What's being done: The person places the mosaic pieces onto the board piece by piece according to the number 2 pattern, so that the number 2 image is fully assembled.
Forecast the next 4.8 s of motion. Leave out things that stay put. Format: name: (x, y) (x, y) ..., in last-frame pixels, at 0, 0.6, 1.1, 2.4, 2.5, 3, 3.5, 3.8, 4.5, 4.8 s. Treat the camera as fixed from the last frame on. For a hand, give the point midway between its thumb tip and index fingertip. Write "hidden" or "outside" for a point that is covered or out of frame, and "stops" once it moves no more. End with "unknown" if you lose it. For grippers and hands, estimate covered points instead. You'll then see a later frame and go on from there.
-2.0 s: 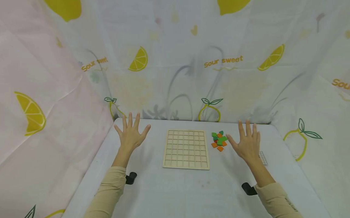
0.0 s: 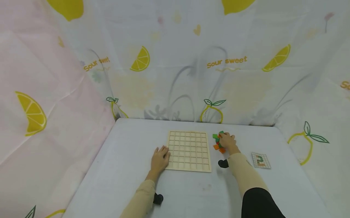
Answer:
dark green quarter-circle tile: (221, 133) hidden hidden hidden hidden hidden (214, 133) (201, 133) (196, 136) (196, 137)
right hand: (218, 136) (218, 136) (219, 135) (220, 138) (220, 139) (220, 140) (209, 133) (195, 132) (192, 135) (193, 137)

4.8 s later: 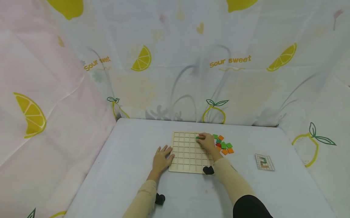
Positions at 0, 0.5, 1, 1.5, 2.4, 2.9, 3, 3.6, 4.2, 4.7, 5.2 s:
light green square tile: (229, 145) (229, 145) (229, 145) (231, 145) (228, 144) (199, 139) (195, 140) (191, 140) stops
right hand: (195, 137) (194, 138) (199, 138) (225, 143) (224, 145) (196, 139) (192, 140) (188, 140) (211, 137) (218, 138) (218, 138)

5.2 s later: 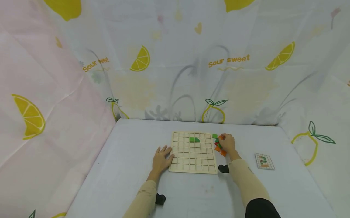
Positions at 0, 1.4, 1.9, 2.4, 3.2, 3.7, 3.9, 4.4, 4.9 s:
orange square tile: (223, 137) (189, 139) stops
right hand: (218, 138) (186, 139) (181, 142) (181, 140) (206, 140) (221, 146) stops

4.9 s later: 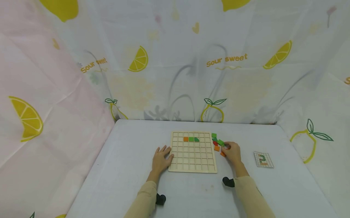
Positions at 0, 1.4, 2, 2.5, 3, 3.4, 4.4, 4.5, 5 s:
light green square tile: (223, 144) (195, 144) stops
right hand: (221, 146) (194, 146) (190, 145) (192, 145) (193, 146) (193, 145) (228, 151) stops

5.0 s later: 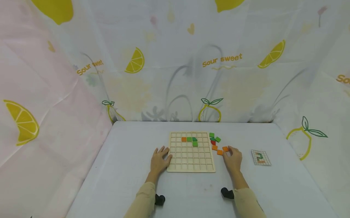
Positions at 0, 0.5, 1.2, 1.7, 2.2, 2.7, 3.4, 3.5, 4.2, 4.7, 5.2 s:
right hand: (224, 150) (216, 144) (210, 140) (210, 139) (212, 142) (211, 141) stops

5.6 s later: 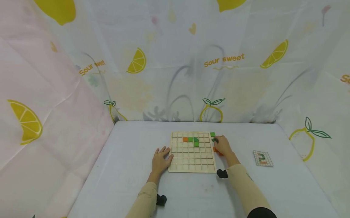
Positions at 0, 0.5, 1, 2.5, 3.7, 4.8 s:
dark green quarter-circle tile: (215, 140) (215, 139) (216, 140) (215, 143) (198, 146) (197, 148)
right hand: (212, 141) (213, 142) (211, 141) (213, 142) (195, 147) (193, 150)

